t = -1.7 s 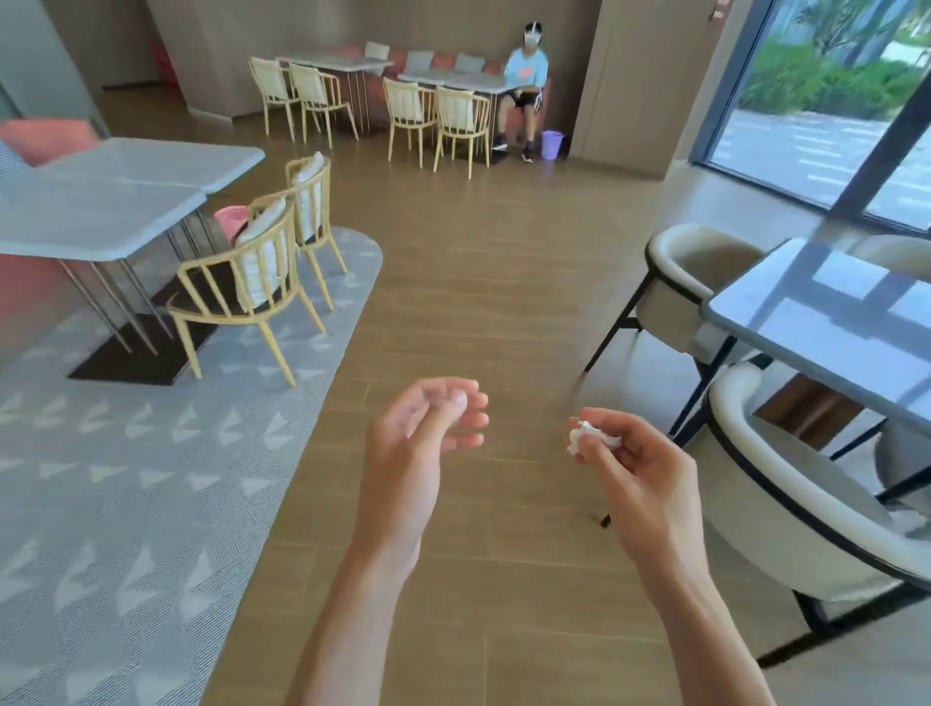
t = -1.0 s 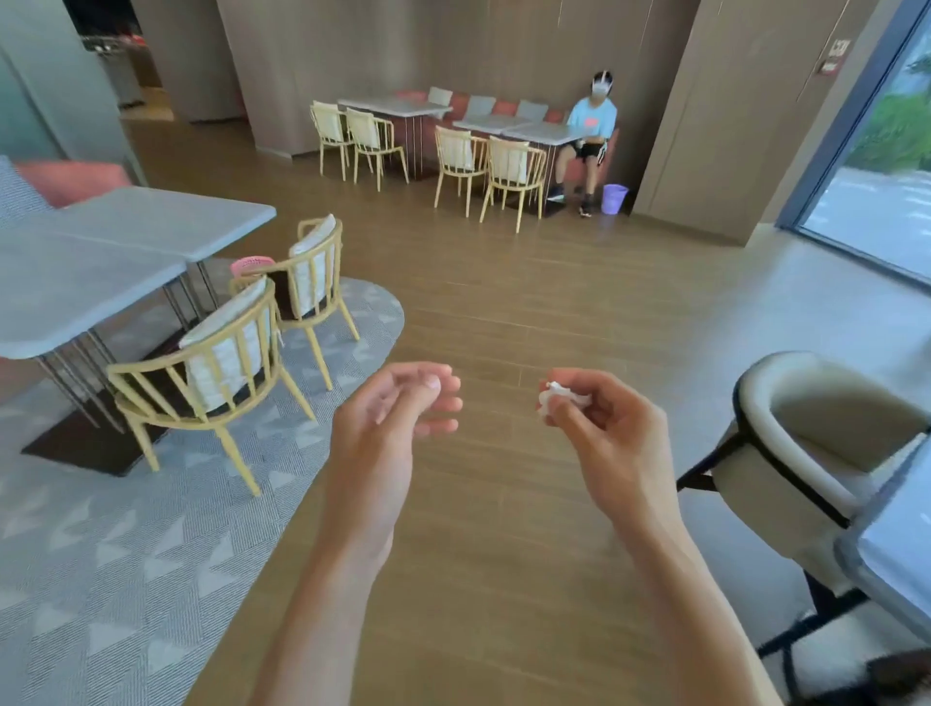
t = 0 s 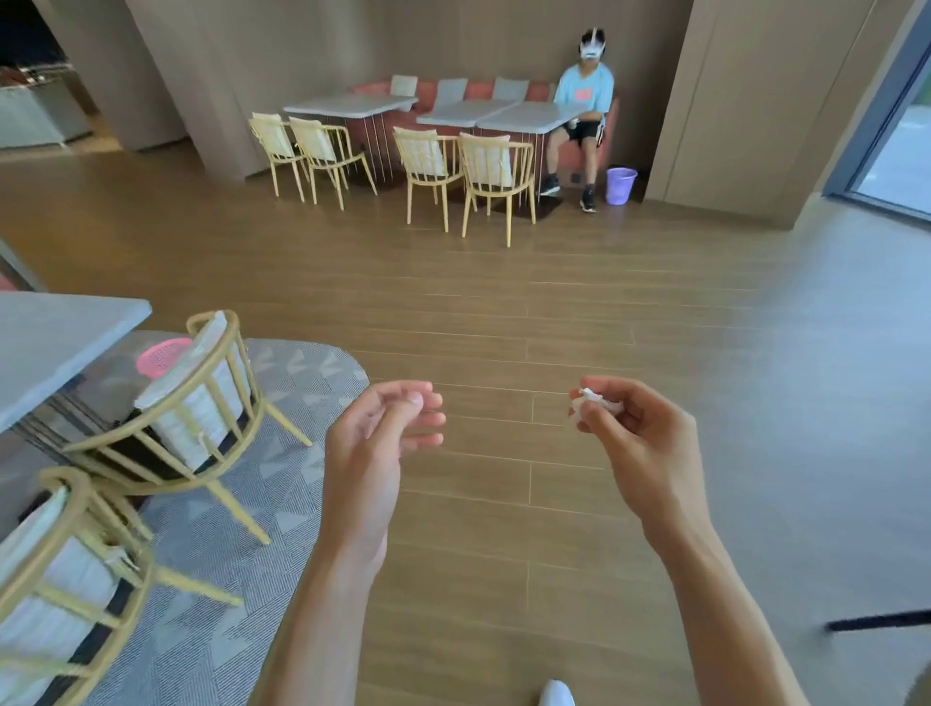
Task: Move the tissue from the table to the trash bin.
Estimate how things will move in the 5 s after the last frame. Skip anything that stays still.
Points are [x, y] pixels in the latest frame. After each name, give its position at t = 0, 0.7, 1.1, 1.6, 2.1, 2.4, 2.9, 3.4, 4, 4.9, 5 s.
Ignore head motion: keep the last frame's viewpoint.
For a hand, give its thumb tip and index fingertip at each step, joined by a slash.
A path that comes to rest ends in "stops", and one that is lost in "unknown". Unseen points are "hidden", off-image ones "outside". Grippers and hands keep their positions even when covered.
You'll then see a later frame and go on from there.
crumpled white tissue: [592, 400] [509, 245] [483, 193] [436, 151] [376, 147] [339, 133] [264, 150] [187, 171] [107, 222] [184, 349] [188, 353]
left hand: [408, 402]/[429, 399] [420, 216]/[429, 212] [413, 151]/[418, 151] [389, 118]/[394, 116] [337, 119]/[340, 116] [294, 104]/[297, 103] [232, 122]/[234, 120] [170, 142]/[169, 140] [78, 192]/[75, 189] [166, 318]/[165, 322] [171, 324]/[169, 327]
right hand: [590, 404]/[582, 391] [500, 214]/[495, 209] [471, 163]/[467, 156] [433, 122]/[429, 117] [372, 120]/[368, 116] [334, 108]/[330, 103] [261, 123]/[256, 116] [187, 141]/[181, 135] [96, 188]/[90, 186] [165, 321]/[164, 324] [168, 325]/[167, 330]

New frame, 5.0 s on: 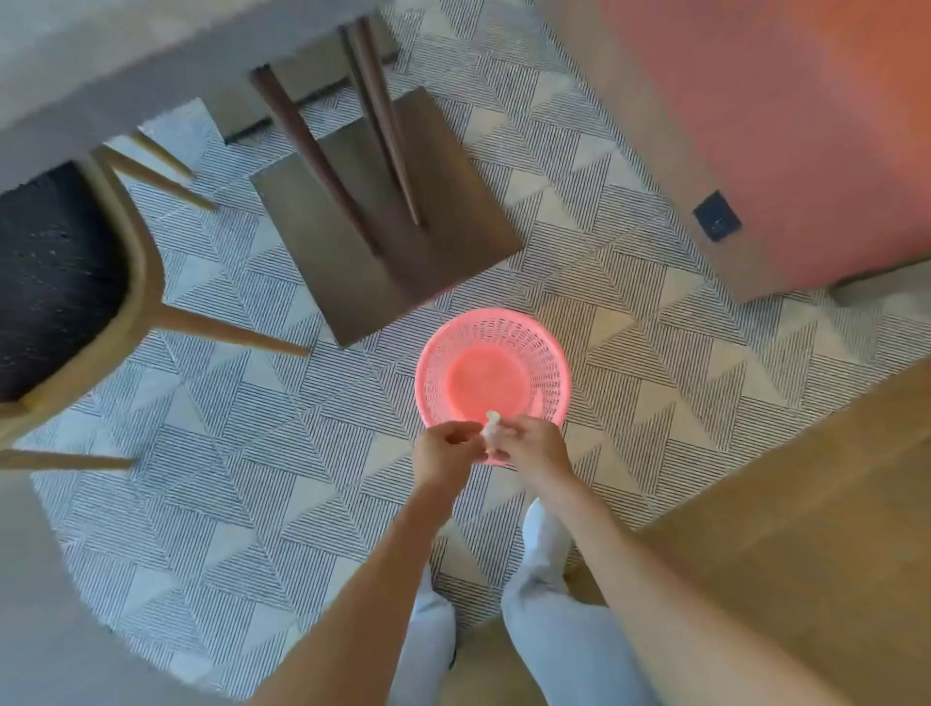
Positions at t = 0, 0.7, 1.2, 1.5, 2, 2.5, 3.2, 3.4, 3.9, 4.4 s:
crumpled white tissue: [492, 431] [485, 412] [485, 412] [485, 412] hidden hidden hidden hidden hidden hidden
left hand: [478, 452]/[478, 438] [424, 334]/[444, 312] unknown
right hand: [494, 441]/[493, 430] [481, 308]/[478, 296] unknown

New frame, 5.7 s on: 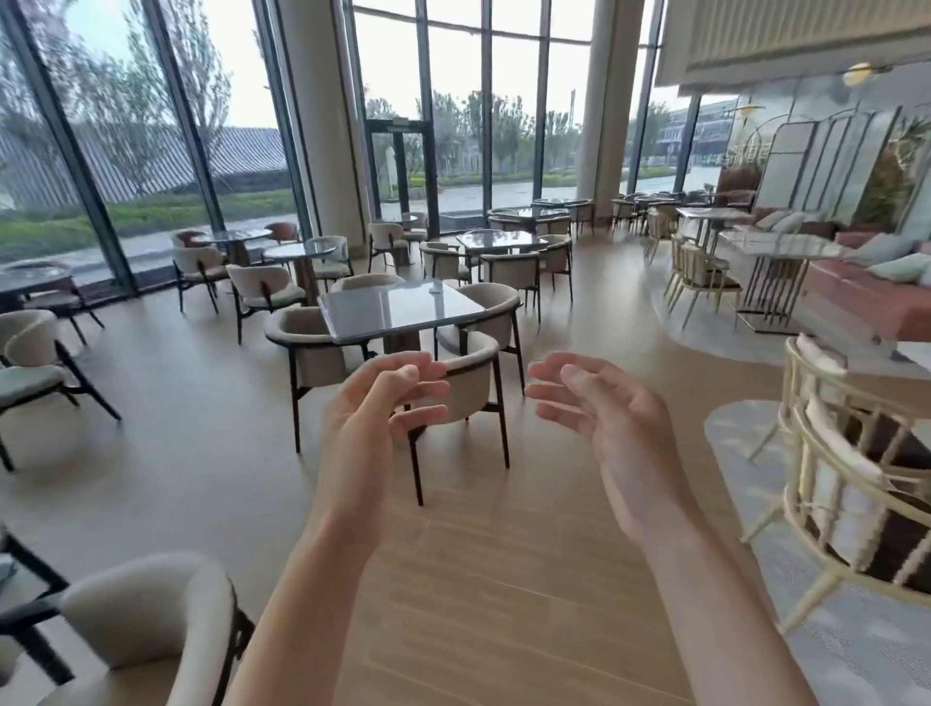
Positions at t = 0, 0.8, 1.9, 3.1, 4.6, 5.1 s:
crumpled white tissue: [435, 291] [435, 291] [435, 291] [435, 291] [435, 293] [436, 272]
left hand: [410, 380]/[436, 365] [492, 250]/[502, 248] [512, 225]/[517, 223] [457, 235]/[459, 233] [441, 288]/[441, 288] [436, 272]/[435, 272]
right hand: [568, 374]/[545, 366] [530, 257]/[522, 254] [542, 225]/[537, 224] [472, 232]/[470, 232] [442, 293]/[438, 295] [438, 273]/[443, 272]

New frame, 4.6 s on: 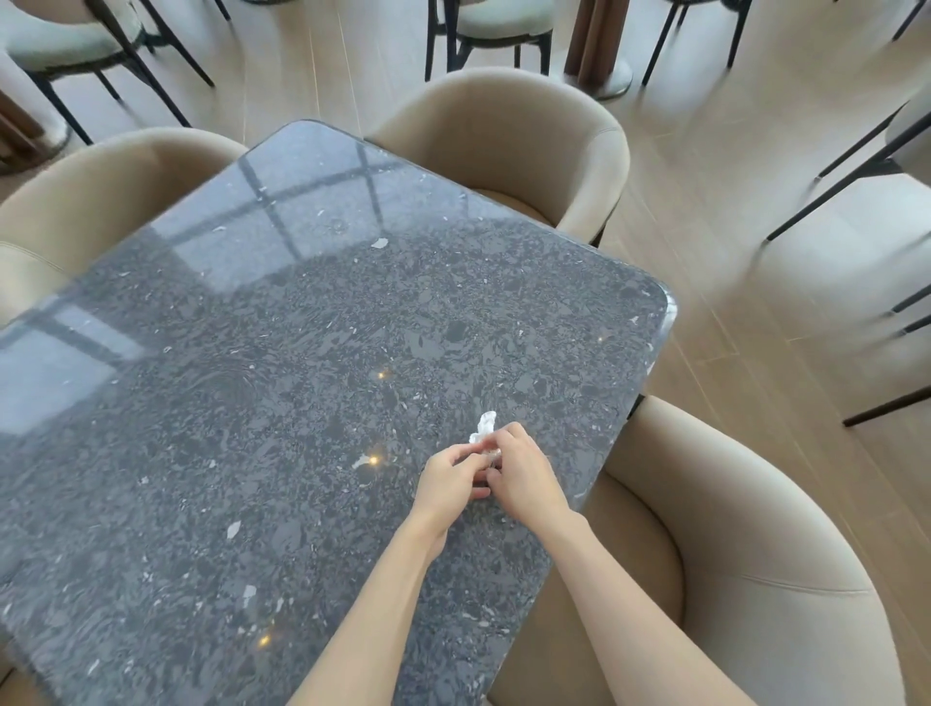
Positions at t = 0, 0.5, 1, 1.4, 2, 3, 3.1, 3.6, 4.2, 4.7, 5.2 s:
crumpled white tissue: [484, 429] [437, 438] outside hidden hidden hidden hidden hidden hidden hidden hidden
left hand: [484, 461]/[495, 452] [395, 467]/[402, 450] outside unknown
right hand: [494, 465]/[482, 450] [439, 459]/[451, 488] outside unknown

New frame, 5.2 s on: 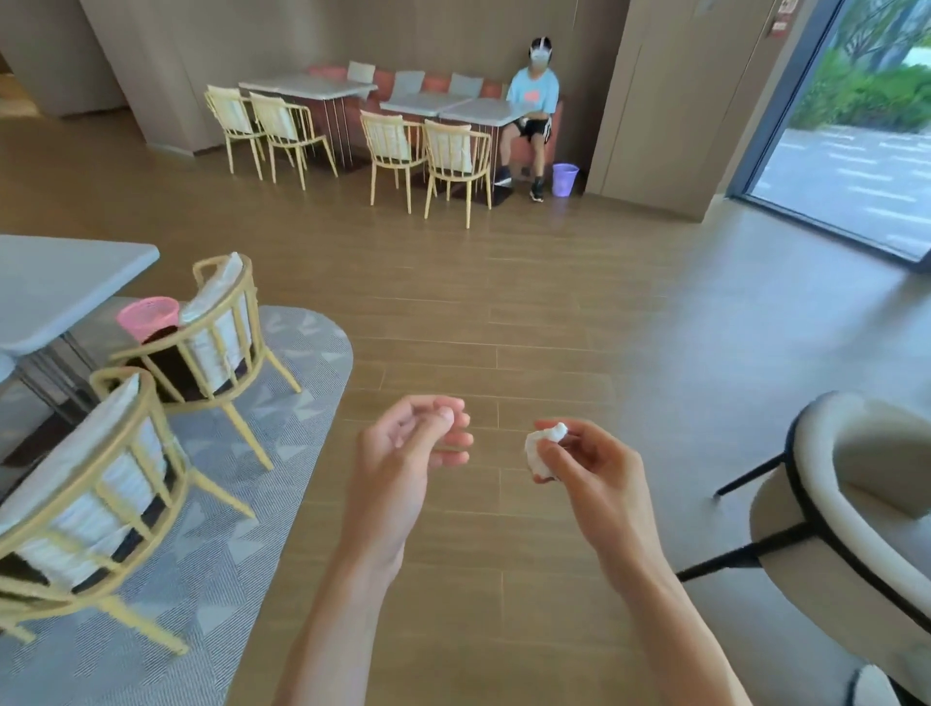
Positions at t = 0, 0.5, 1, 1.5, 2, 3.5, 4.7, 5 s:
crumpled white tissue: [543, 447] [486, 274] [439, 196] [415, 157] [363, 130] [137, 148] [152, 294] [174, 319]
left hand: [440, 417]/[461, 415] [440, 215]/[451, 214] [404, 146]/[413, 145] [377, 108]/[384, 108] [340, 91]/[345, 89] [129, 104]/[132, 102] [126, 253]/[125, 253] [138, 279]/[141, 285]
right hand: [545, 434]/[535, 433] [486, 230]/[481, 224] [434, 152]/[430, 150] [406, 113]/[403, 111] [363, 92]/[359, 89] [140, 100]/[135, 96] [125, 256]/[126, 255] [143, 286]/[145, 287]

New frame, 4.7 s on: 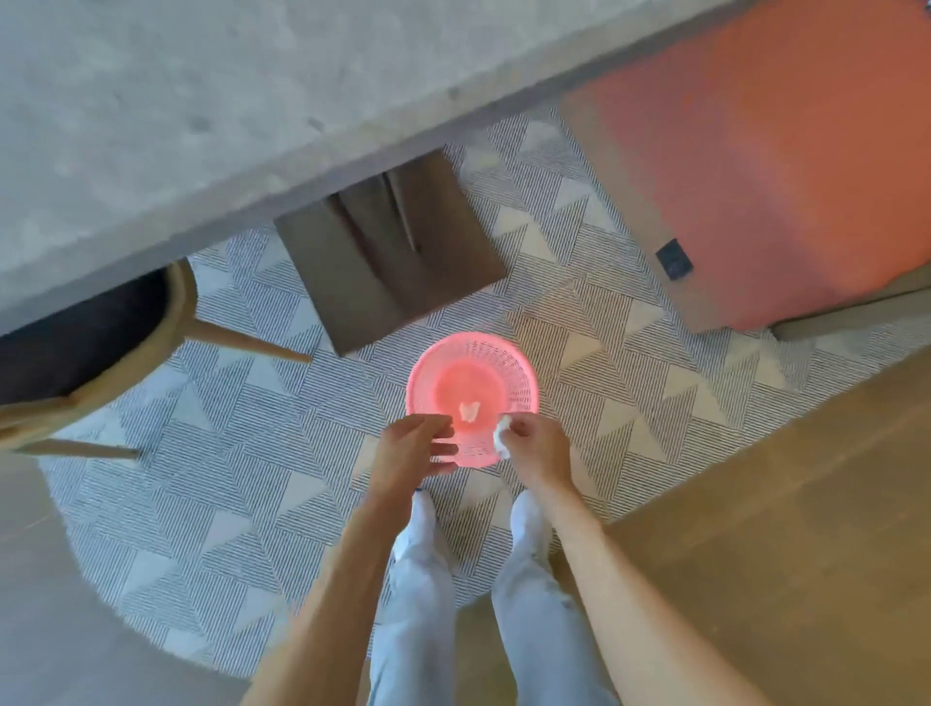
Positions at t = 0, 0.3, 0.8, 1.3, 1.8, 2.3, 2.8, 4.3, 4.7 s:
crumpled white tissue: [502, 435] [480, 436] [454, 407] [454, 407] [454, 407] hidden hidden hidden hidden
left hand: [442, 428]/[452, 427] [472, 420]/[474, 416] [451, 377]/[464, 373] unknown
right hand: [504, 436]/[486, 436] [479, 420]/[469, 421] [501, 364]/[486, 361] unknown

